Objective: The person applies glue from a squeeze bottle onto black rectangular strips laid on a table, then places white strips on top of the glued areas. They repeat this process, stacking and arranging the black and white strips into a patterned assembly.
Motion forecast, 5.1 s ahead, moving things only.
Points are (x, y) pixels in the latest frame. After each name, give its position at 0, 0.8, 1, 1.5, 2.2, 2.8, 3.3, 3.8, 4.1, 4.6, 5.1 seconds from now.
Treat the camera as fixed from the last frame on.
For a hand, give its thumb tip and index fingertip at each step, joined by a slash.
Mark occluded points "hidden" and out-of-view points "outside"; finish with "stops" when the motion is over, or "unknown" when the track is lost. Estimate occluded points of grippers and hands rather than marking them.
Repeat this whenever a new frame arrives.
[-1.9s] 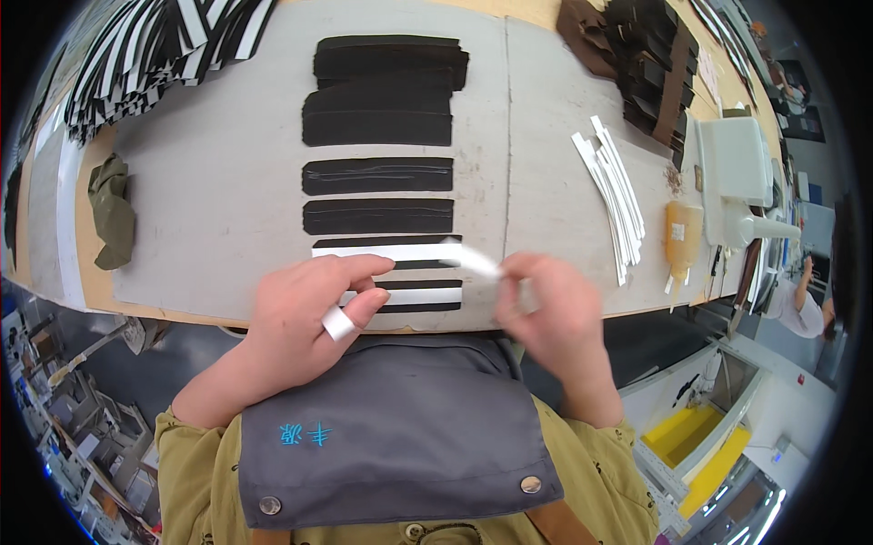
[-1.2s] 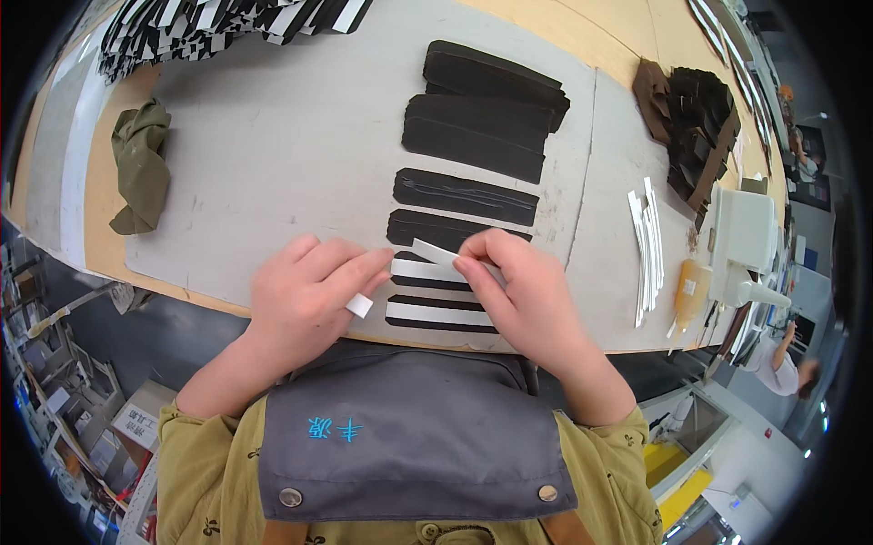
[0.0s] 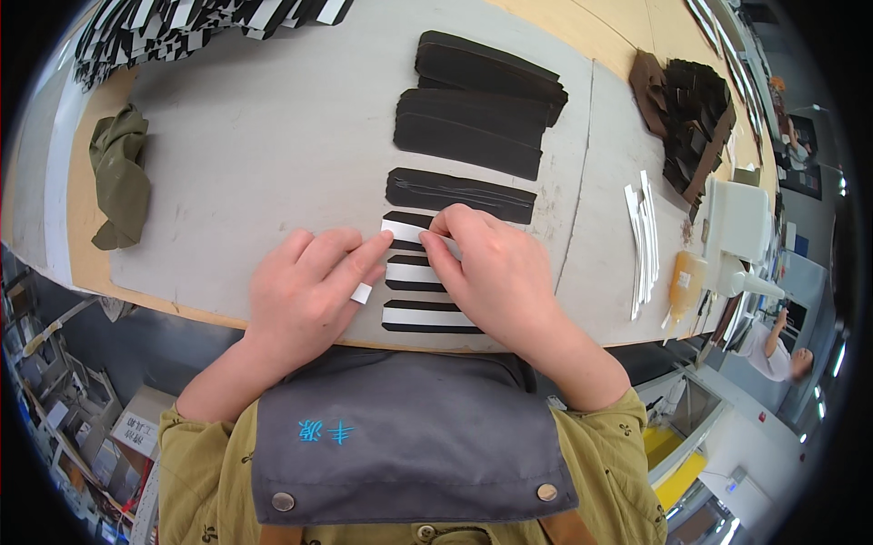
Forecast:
white strip: (434, 240) (447, 237) stops
white strip: (360, 293) (349, 290) (349, 289) (428, 298) (435, 286) (427, 321) (439, 327) (445, 329) (443, 352) (568, 274) (589, 240)
white strip: hidden hidden hidden hidden hidden (634, 251) (617, 246) (613, 239) (620, 242) (618, 238) (620, 255)
white strip: hidden hidden hidden hidden hidden hidden (628, 257) (626, 259) (637, 279) (630, 280) (633, 297)
white strip: hidden hidden hidden hidden hidden hidden hidden (604, 254) (604, 271) (594, 264) (614, 221)
left hand: (367, 268)/(383, 236) (359, 263)/(378, 235) (360, 262)/(380, 234) (425, 281)/(465, 247) (435, 274)/(470, 244) (429, 289)/(474, 267) (439, 294)/(487, 275) (451, 294)/(493, 275) (473, 317)/(504, 298) (575, 284)/(584, 255) (603, 255)/(603, 227)
right hand: (431, 237)/(452, 240) (486, 239)/(502, 244) (490, 239)/(512, 239) (520, 279)/(538, 256) (625, 243)/(633, 246) (636, 258)/(639, 253) (615, 253)/(623, 251) (619, 244)/(623, 246) (633, 257)/(620, 255) (629, 253)/(616, 246) (629, 272)/(617, 266)

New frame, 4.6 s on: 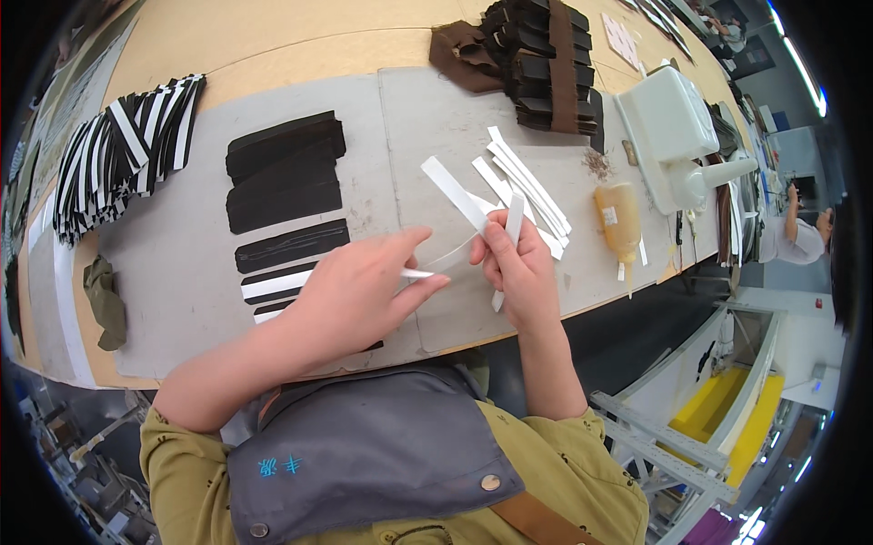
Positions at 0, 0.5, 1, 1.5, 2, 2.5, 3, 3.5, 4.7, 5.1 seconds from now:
white strip: (413, 274) (424, 232) (240, 320) (287, 381) (293, 432) (266, 386) (207, 324) (213, 315) (208, 310) (205, 309)
white strip: (473, 214) (474, 231) (270, 354) (292, 364) (301, 383) (288, 364) (284, 273) (282, 256) (282, 254) (287, 250)
white strip: (509, 249) (512, 266) (420, 307) (487, 235) (487, 256) stops
white strip: (453, 252) (458, 199) stops
left hand: (423, 281)/(427, 249) (442, 239)/(443, 212) (273, 292)/(301, 342) (287, 320)/(334, 330) (331, 405)/(340, 380) (288, 359)/(310, 338) (248, 312)/(245, 287) (247, 309)/(252, 278) (249, 300)/(251, 267) (249, 298)/(249, 267)
right hand: (492, 223)/(479, 223) (492, 242)/(481, 243) (400, 293)/(372, 321) (469, 244)/(482, 233) (327, 355)/(316, 369) (308, 373)/(299, 361) (291, 278)/(302, 284) (279, 257)/(299, 261) (285, 253)/(306, 254) (320, 240)/(340, 239)

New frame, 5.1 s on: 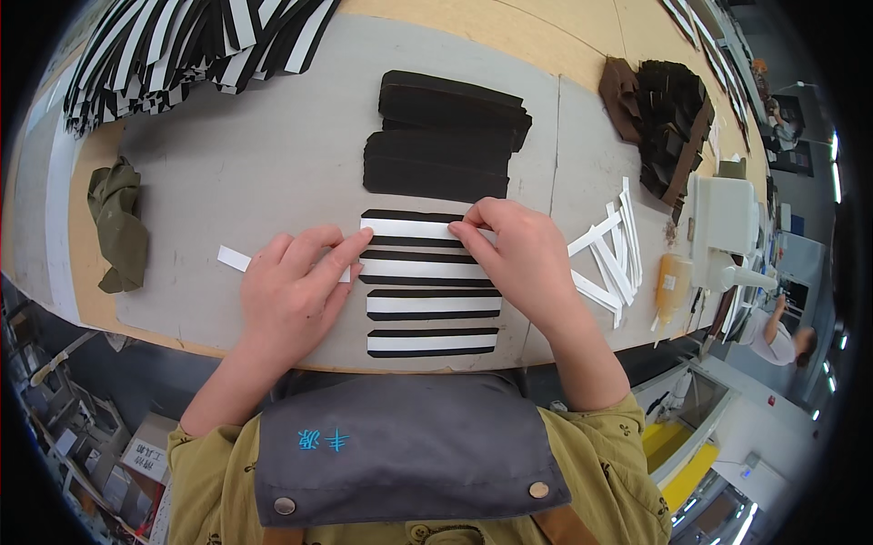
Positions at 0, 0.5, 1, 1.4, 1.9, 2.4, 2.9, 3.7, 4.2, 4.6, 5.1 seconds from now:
black strip with white stripe: (431, 342) (431, 342) (431, 342) (431, 342) (431, 342) (431, 342) (431, 342) (436, 316) (431, 288) (431, 271) (430, 231)
black strip with white stripe: (432, 304) (432, 304) (432, 304) (432, 304) (432, 304) (432, 304) (432, 304) (432, 304) (433, 276) (433, 266) (432, 225)
black rectangular strip: (428, 268) (428, 268) (428, 268) (428, 268) (428, 268) (428, 268) (428, 268) (428, 268) (428, 268) (430, 254) (429, 213)
black rectangular strip: (427, 229) (427, 229) (427, 229) (427, 229) (427, 229) (427, 229) (427, 229) (427, 229) (427, 229) (427, 229) (434, 205)
white strip: (282, 267) (287, 267) (369, 260) (366, 258) (489, 397) (589, 294) (580, 288) (576, 285) (576, 285) (576, 282) (576, 277)
white strip: (427, 229) (429, 229) (439, 227) (439, 227) (439, 227) (439, 227) (439, 227) (439, 227) (439, 227) (439, 227) (438, 206)
left hand: (344, 265)/(365, 232) (340, 262)/(363, 231) (416, 276)/(452, 237) (422, 273)/(447, 232) (532, 368)/(564, 295) (464, 291)/(461, 200) (479, 353)/(497, 279) (410, 317)/(420, 300) (402, 281)/(413, 256) (398, 266)/(405, 245) (394, 231)/(398, 204)
right hand: (459, 226)/(475, 231) (462, 222)/(487, 220) (510, 262)/(531, 235) (473, 282)/(492, 234) (475, 345)/(458, 292) (576, 289)/(565, 272) (566, 288)/(555, 271) (562, 285)/(551, 268) stops

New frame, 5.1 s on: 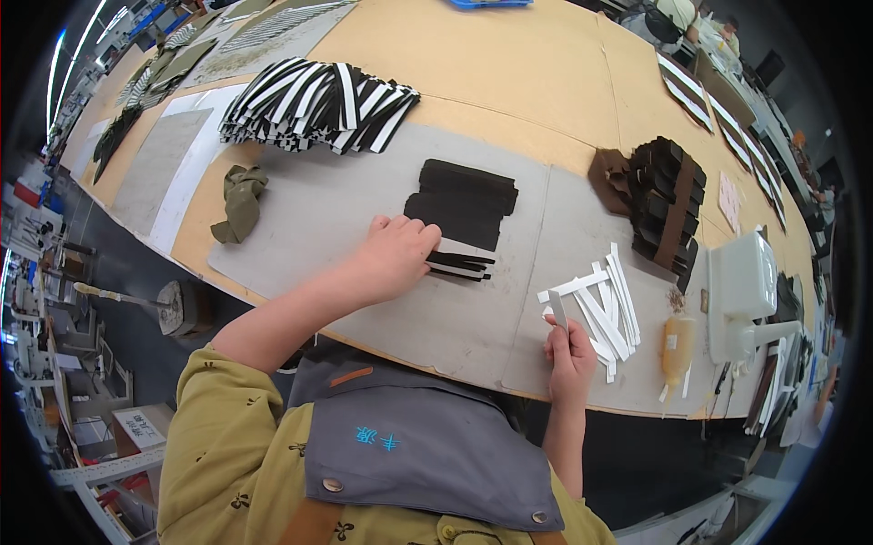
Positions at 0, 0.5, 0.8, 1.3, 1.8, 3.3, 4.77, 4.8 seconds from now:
black strip with white stripe: (445, 270) (406, 149) (290, 82) hidden hidden hidden hidden hidden
black strip with white stripe: (446, 264) (405, 146) (293, 80) hidden hidden hidden hidden hidden
black rectangular strip: (447, 259) (404, 142) (296, 78) hidden hidden hidden hidden hidden
black rectangular strip: (449, 249) (405, 141) (300, 77) hidden hidden hidden hidden hidden
black rectangular strip: hidden hidden hidden (453, 232) (452, 236) (419, 311) (420, 329) (420, 329)
black rectangular strip: hidden hidden hidden hidden (451, 231) (419, 305) (426, 301) (426, 302)
left hand: (421, 268)/(427, 250) (387, 167)/(388, 152) (302, 81)/(298, 62) (410, 229)/(414, 206) (417, 239)/(422, 219) (402, 317)/(395, 309) (393, 326)/(384, 307) (394, 330)/(387, 309)
right hand: (555, 328)/(547, 318) (559, 331)/(552, 319) (559, 331)/(550, 322) (570, 312)/(592, 288) (464, 249)/(468, 217) (433, 310)/(442, 306) (426, 298)/(432, 291) (425, 298)/(431, 291)

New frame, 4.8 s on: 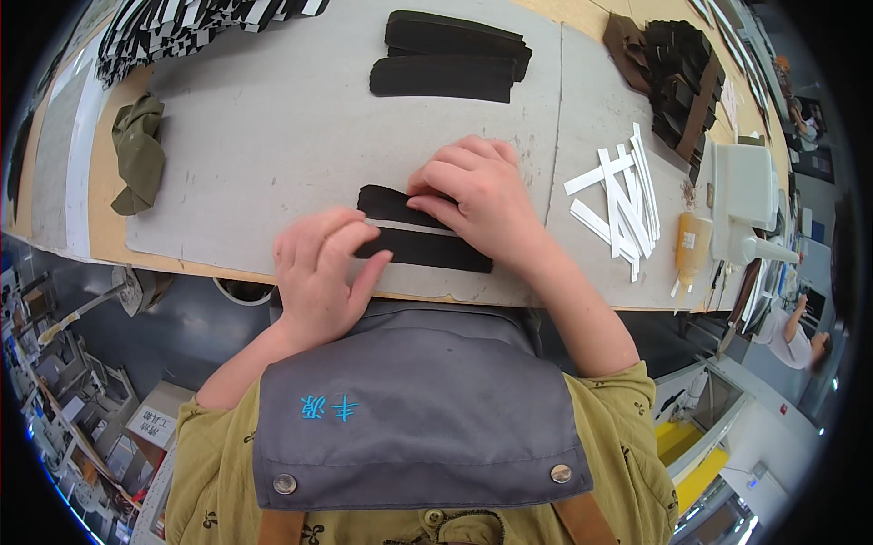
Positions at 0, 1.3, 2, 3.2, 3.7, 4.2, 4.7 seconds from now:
black rectangular strip: hidden (437, 93) (437, 164) stops
black rectangular strip: hidden hidden hidden (438, 110) (432, 124) (430, 133) (428, 137)
black rectangular strip: hidden hidden hidden (438, 102) (433, 115) (432, 123) (427, 111)
left hand: (383, 254)/(369, 231) (373, 105)/(390, 63) (386, 165)/(396, 131) (387, 105)/(388, 80) (394, 115)/(395, 108) (401, 118)/(391, 123) (401, 121)/(372, 130)
right hand: (415, 202)/(423, 191) (463, 112)/(469, 98) (468, 169)/(472, 151) (451, 119)/(461, 103) (448, 127)/(461, 130) (442, 139)/(452, 131) (445, 123)/(452, 124)

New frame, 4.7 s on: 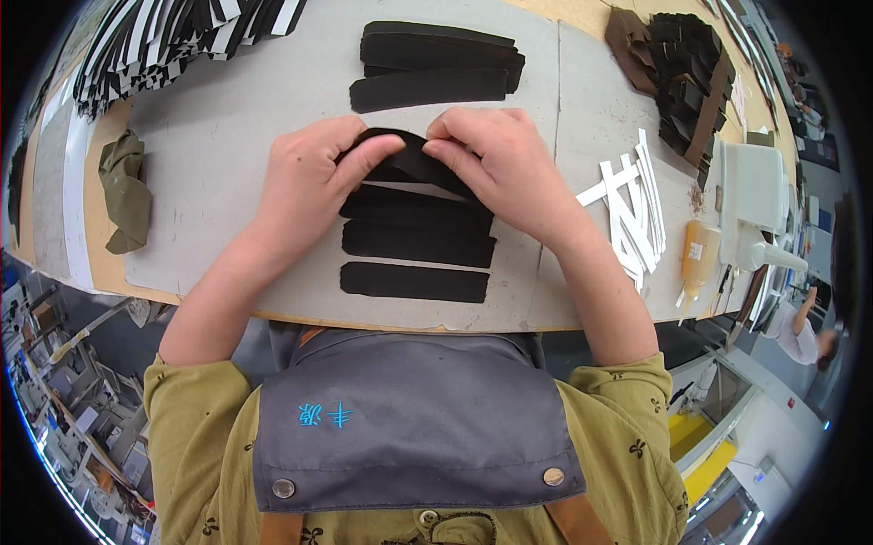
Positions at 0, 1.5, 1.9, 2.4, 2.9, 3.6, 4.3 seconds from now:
black rectangular strip: (409, 138) (429, 136) stops
amber glue squeeze bottle: (700, 256) (700, 256) (700, 256) (700, 256) (700, 256) (704, 260) (617, 212)
left hand: (385, 146)/(355, 156) (386, 88)/(402, 22) (386, 155)/(421, 88) (385, 234)/(415, 144) (427, 305)/(447, 221) (454, 276)/(457, 199) (405, 200)/(407, 124)
right hand: (432, 146)/(440, 145) (457, 85)/(452, 33) (475, 131)/(477, 70) (503, 199)/(526, 128) (699, 220)/(724, 229) (693, 235)/(707, 249) (645, 190)/(566, 116)

